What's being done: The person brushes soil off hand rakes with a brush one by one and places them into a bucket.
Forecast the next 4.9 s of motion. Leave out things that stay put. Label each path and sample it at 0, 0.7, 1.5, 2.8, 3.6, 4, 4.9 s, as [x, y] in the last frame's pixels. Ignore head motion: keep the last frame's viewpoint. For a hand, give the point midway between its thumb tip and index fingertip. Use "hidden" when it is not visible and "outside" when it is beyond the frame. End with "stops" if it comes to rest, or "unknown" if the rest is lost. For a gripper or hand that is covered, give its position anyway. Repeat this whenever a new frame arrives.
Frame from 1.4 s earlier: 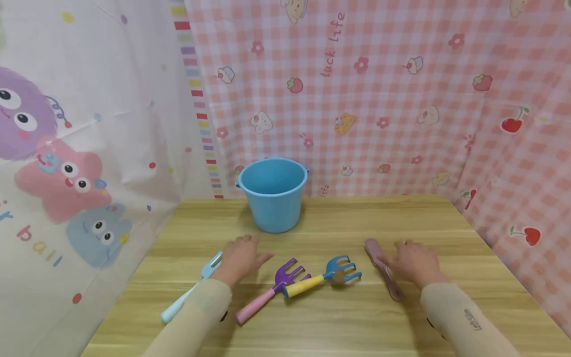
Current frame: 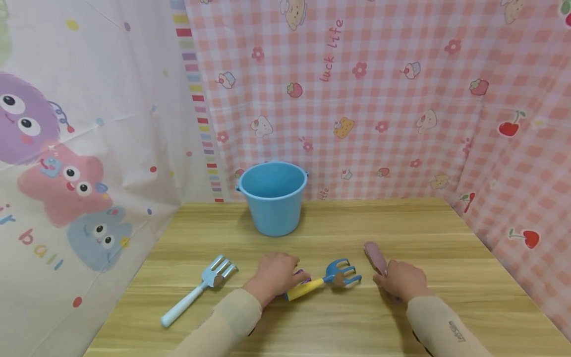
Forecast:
blue hand rake with yellow handle: [323, 281] [325, 281] [326, 275] [308, 261] stops
pink cleaning brush: [383, 270] [384, 267] [385, 263] [365, 249] [342, 264] stops
left hand: [300, 268] [314, 284] [312, 276] [300, 265] stops
right hand: [378, 275] [379, 271] [382, 266] [360, 253] [339, 265] stops

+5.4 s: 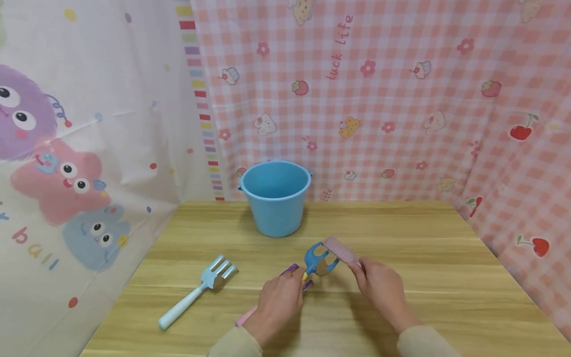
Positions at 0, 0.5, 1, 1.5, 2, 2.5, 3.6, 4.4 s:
pink cleaning brush: [352, 261] [341, 268] [348, 259] [349, 262] [344, 259] [350, 262] [349, 266] [350, 260]
left hand: [301, 277] [303, 277] [301, 273] [303, 273] [304, 263] [306, 271] stops

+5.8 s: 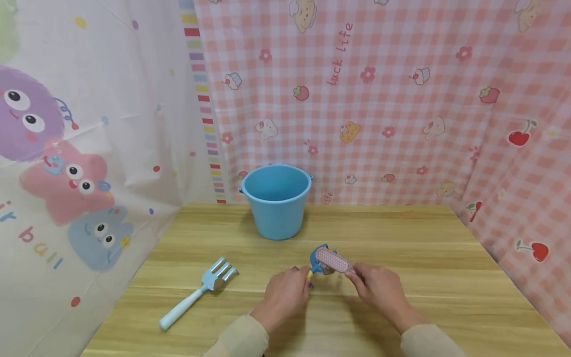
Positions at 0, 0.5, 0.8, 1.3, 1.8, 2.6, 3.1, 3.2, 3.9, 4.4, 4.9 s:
pink cleaning brush: [347, 269] [346, 267] [347, 266] [349, 264] [350, 264] [354, 265] [363, 265] [367, 267] [371, 266] [350, 271] [361, 263]
right hand: [347, 274] [346, 272] [346, 271] [349, 268] [348, 268] [351, 270] [362, 269] [364, 269] [366, 269] [349, 274] [357, 269]

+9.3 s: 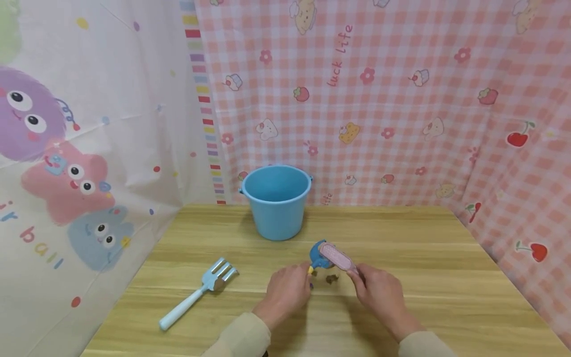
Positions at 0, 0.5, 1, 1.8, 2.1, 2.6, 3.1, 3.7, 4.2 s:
pink cleaning brush: [348, 265] [357, 267] [348, 270] [366, 263] [349, 269] [360, 264] [352, 269] [355, 263] [348, 271]
right hand: [348, 272] [355, 271] [347, 275] [361, 268] [350, 271] [358, 268] [351, 273] [355, 269] [347, 275]

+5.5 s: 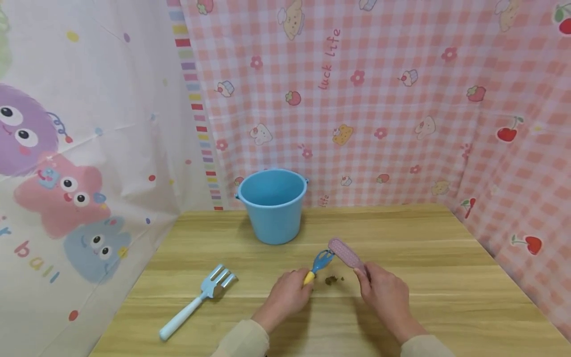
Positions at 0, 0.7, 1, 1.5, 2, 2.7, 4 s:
pink cleaning brush: [356, 264] [350, 268] [350, 268] [347, 273] [358, 267] [355, 265] [348, 270]

